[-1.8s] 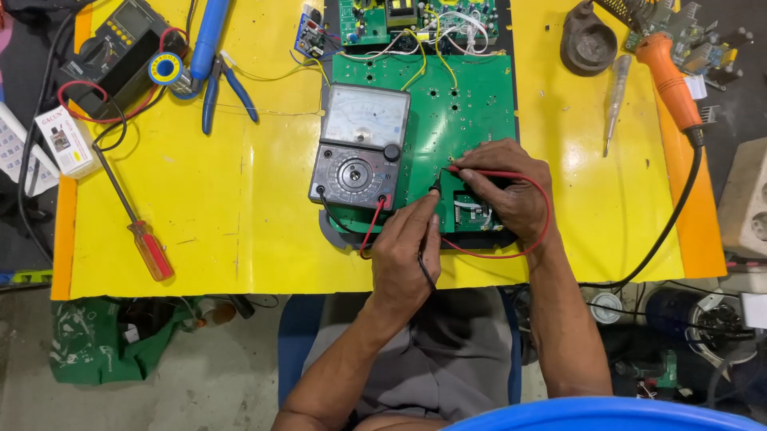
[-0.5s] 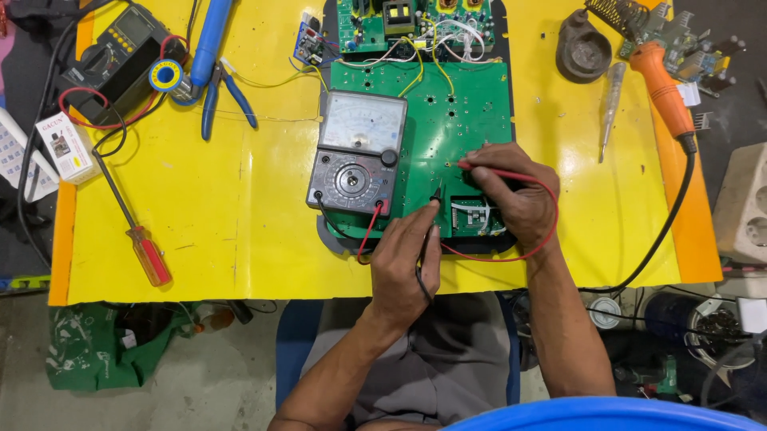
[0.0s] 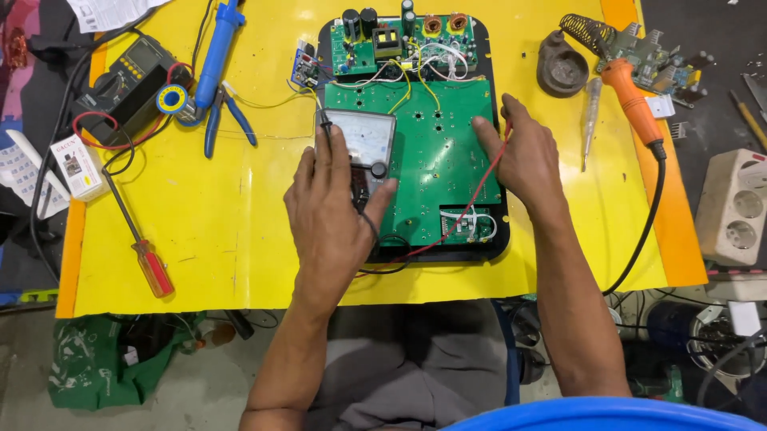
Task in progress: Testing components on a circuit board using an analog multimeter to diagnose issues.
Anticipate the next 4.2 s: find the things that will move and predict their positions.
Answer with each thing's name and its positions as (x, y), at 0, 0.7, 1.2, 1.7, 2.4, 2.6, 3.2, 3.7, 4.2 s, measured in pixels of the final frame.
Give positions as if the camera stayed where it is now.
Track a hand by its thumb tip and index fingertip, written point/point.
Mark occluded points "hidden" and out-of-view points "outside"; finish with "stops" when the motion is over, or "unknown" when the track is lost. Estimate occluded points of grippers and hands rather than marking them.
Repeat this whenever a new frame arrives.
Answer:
analog multimeter: (357, 162) (264, 157) (257, 159) (255, 171) stops
black test probe: (327, 129) (225, 131) (230, 135) (241, 129) (357, 105) (372, 95) (365, 86) (378, 87) (362, 66)
red test probe: (507, 129) (502, 127) (499, 124) (499, 125) (510, 134) (507, 136) (439, 121) (478, 93) (492, 68)
left hand: (394, 181)/(336, 129) (295, 177)/(230, 127) (293, 174)/(237, 135) (284, 166)/(247, 139) (387, 84)/(391, 73) (402, 73)/(416, 53) (354, 66)/(396, 44) (395, 88)/(400, 82) (381, 71)/(384, 73)
right hand: (477, 121)/(506, 102) (477, 123)/(493, 98) (478, 122)/(490, 99) (479, 121)/(492, 100) (494, 120)/(502, 111) (491, 122)/(500, 111) (414, 128)/(424, 128) (465, 83)/(467, 55) (477, 57)/(475, 43)

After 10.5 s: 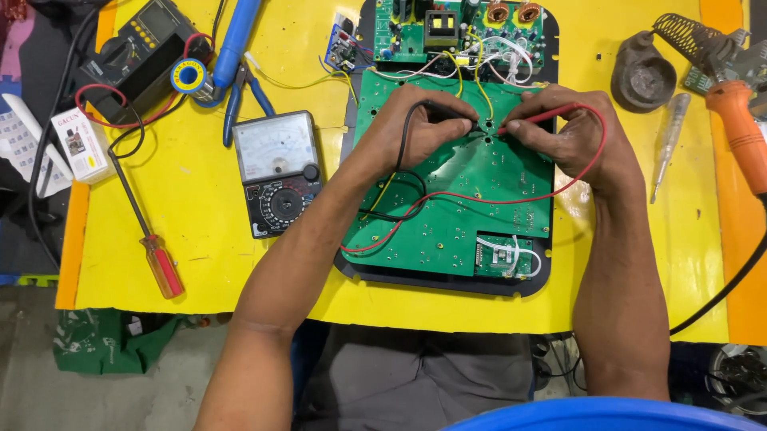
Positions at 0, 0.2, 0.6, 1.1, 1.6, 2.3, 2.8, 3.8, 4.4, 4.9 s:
black test probe: (452, 114) (450, 112) (449, 116) (448, 114) (433, 110) (433, 108) (432, 109) (431, 112) (408, 94) (405, 93)
red test probe: (537, 117) (537, 118) (535, 121) (539, 122) (531, 128) (514, 131) (512, 130) (510, 129) (509, 130) (520, 126)
left hand: (470, 125)/(478, 121) (468, 124)/(477, 120) (467, 125)/(476, 125) (463, 124)/(475, 123) (452, 121)/(455, 129) (448, 120)/(456, 127) (450, 120)/(455, 126) (449, 120)/(451, 128) (427, 106)/(418, 119) (427, 106)/(419, 116)
right hand: (507, 127)/(510, 122) (508, 126)/(510, 124) (508, 130)/(508, 130) (513, 133)/(512, 132) (501, 139)/(504, 137) (484, 139)/(486, 137) (484, 140)/(482, 136) (484, 138)/(480, 137) (482, 140)/(479, 135) (490, 137)/(487, 135)

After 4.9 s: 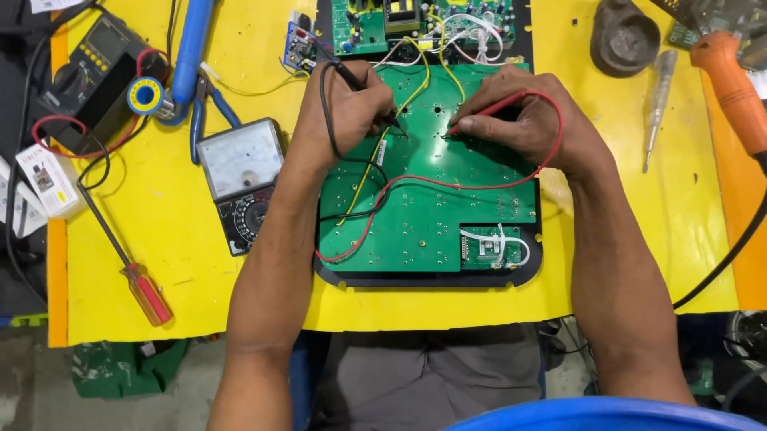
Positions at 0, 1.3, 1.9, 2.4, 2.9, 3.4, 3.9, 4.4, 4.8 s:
black test probe: (362, 90) (363, 95) (357, 92) (361, 95) (358, 95) (358, 95) (332, 87) (326, 88) (324, 84)
red test probe: (485, 111) (486, 111) (474, 112) (467, 119) (474, 119) (472, 118) (438, 134) stops
left hand: (388, 101)/(381, 112) (389, 106)/(384, 114) (378, 105)/(375, 112) (382, 104)/(377, 114) (379, 105)/(376, 114) (378, 104)/(375, 113) (350, 98)/(344, 109) stops
right hand: (455, 127)/(452, 125) (455, 123)/(451, 124) (447, 123)/(446, 123) (442, 127)/(438, 121) (448, 128)/(443, 128) (447, 128)/(444, 126) (416, 139)/(412, 119) (414, 138)/(413, 132) (418, 135)/(418, 131)

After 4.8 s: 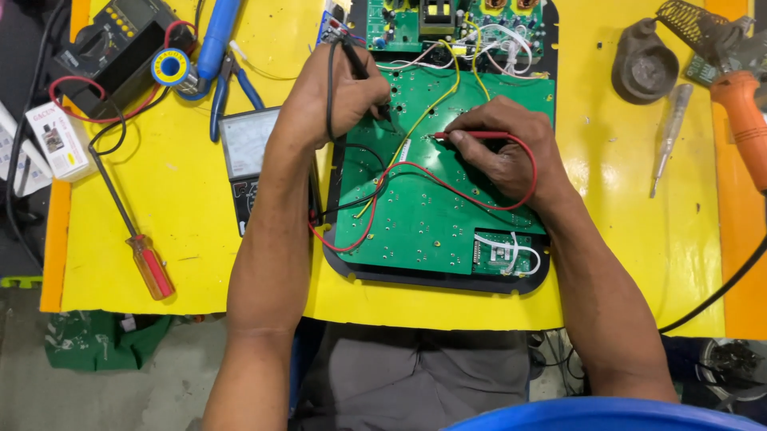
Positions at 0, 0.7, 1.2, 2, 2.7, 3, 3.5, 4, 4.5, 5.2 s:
black test probe: (362, 74) (365, 78) (365, 78) (361, 79) (365, 80) (367, 79) (392, 104) stops
red test probe: (473, 135) (464, 134) (475, 129) (473, 132) (473, 135) (473, 135) (460, 175) (465, 153) stops
left hand: (382, 92)/(381, 102) (382, 91)/(380, 104) (384, 91)/(382, 106) (377, 99)/(374, 109) (382, 98)/(372, 108) (390, 103)/(394, 110) (409, 125)/(410, 126) (410, 128)/(411, 130) stops
right hand: (450, 135)/(450, 131) (445, 135)/(446, 128) (456, 127)/(455, 124) (454, 132)/(453, 127) (454, 135)/(455, 129) (454, 135)/(450, 124) (433, 179)/(436, 179) (443, 150)/(448, 152) stops

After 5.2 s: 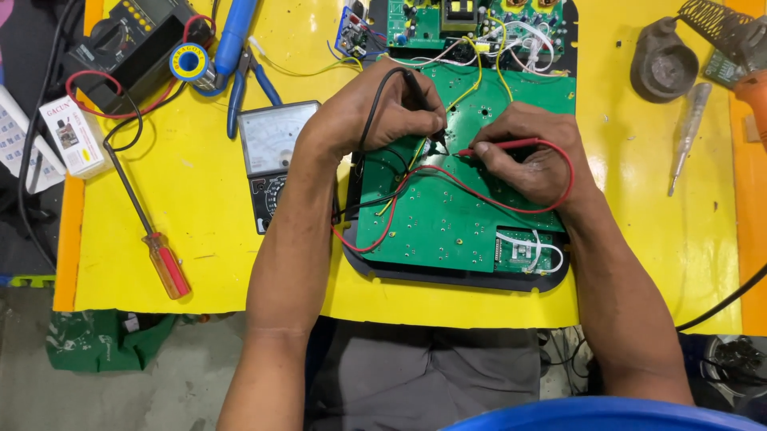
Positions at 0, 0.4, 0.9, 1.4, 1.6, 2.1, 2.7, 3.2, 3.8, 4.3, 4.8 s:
black test probe: (422, 102) (444, 108) (455, 115) (454, 117) (456, 114) (497, 135) (495, 136) stops
red test probe: (500, 146) (530, 138) (536, 137) (535, 139) (538, 137) (591, 131) (582, 129) (579, 130) (587, 125) stops
left hand: (441, 127)/(443, 126) (471, 128)/(471, 127) (480, 136)/(480, 134) (476, 136)/(476, 133) (480, 134)/(480, 131) (518, 150)/(522, 141) (514, 149)/(522, 141) (505, 152)/(517, 142) stops
right hand: (475, 144)/(475, 147) (509, 149)/(507, 144) (512, 148)/(508, 141) (510, 147)/(506, 145) (518, 144)/(512, 142) (562, 144)/(559, 138) (553, 142)/(552, 135) (550, 139)/(547, 136) (557, 139)/(549, 135) stops

